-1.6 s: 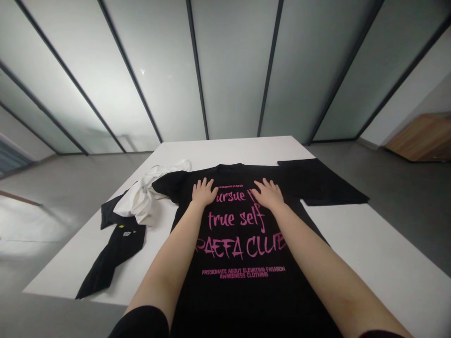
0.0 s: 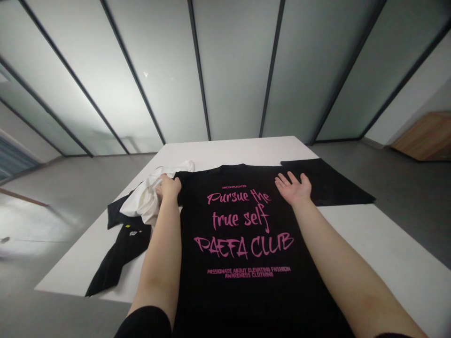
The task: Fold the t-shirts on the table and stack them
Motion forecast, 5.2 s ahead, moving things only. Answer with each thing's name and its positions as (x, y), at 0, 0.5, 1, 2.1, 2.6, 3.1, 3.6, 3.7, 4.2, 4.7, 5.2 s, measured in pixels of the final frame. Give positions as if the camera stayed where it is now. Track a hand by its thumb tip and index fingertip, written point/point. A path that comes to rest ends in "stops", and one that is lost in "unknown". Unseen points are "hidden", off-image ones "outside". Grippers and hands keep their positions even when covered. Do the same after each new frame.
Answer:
left hand: (177, 178)/(165, 176) (184, 189)/(177, 188) (197, 176)/(189, 172) (206, 183)/(202, 177) (213, 187)/(209, 180) (213, 187)/(209, 180) (213, 187)/(209, 180) (213, 187)/(209, 180) (213, 187)/(209, 181) (211, 186)/(210, 182) (213, 192)/(211, 188)
right hand: (301, 173)/(286, 169) (293, 174)/(286, 174) (289, 176)/(286, 175) (285, 176)/(284, 175) (284, 174)/(285, 171) (305, 184)/(318, 183) (282, 179)/(282, 172) (275, 178)/(276, 176) (260, 189)/(262, 182) (269, 186)/(267, 181) (281, 190)/(279, 185)

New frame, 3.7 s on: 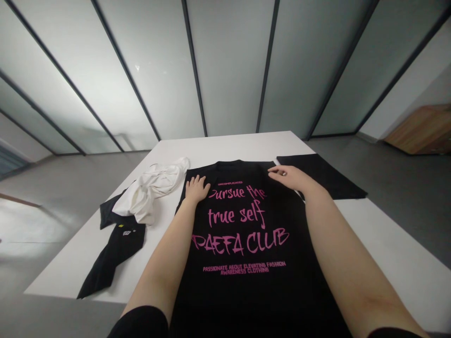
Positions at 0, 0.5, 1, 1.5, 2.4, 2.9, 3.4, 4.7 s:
black t-shirt with pink lettering: (239, 232) (239, 232) (239, 232) (239, 234) (240, 253) (242, 263) (242, 261) (241, 257)
left hand: (208, 184)/(204, 177) (209, 184)/(204, 178) (206, 183)/(205, 178) (208, 189)/(206, 185) (185, 211)/(182, 204) (192, 212)/(189, 207) (215, 186)/(212, 180) (190, 175)/(192, 174)
right hand: (271, 174)/(271, 172) (256, 185)/(258, 178) (265, 182)/(263, 177) (276, 186)/(275, 181) (300, 210)/(297, 202) (297, 211)/(299, 201) (257, 186)/(259, 178) (283, 170)/(281, 169)

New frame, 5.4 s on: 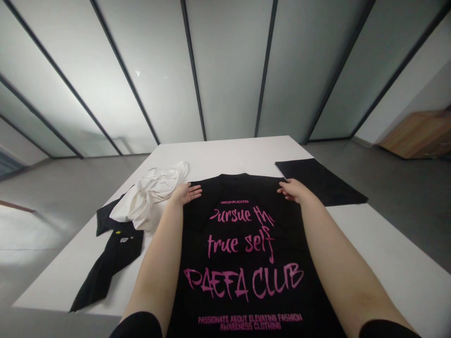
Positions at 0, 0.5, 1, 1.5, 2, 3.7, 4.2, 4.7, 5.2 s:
black t-shirt with pink lettering: (242, 265) (242, 265) (239, 246) (239, 246) (240, 247) (240, 247) (237, 237) (232, 225) (232, 224)
right hand: (279, 184)/(280, 182) (277, 181)/(280, 177) (264, 175)/(267, 167) (255, 178)/(256, 173) (248, 186)/(259, 175) unknown

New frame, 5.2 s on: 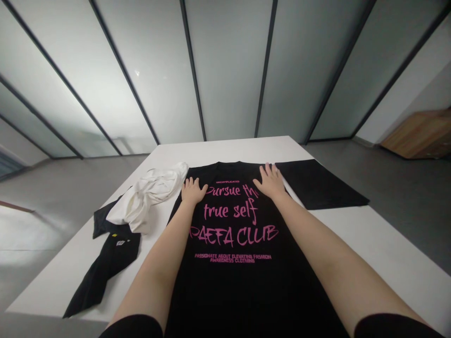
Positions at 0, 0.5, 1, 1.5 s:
left hand: (206, 185)/(197, 179) (207, 186)/(199, 179) (207, 186)/(206, 184) (210, 199)/(202, 189)
right hand: (255, 179)/(262, 168) (255, 180)/(260, 174) (250, 198)/(254, 188) (253, 207)/(261, 195)

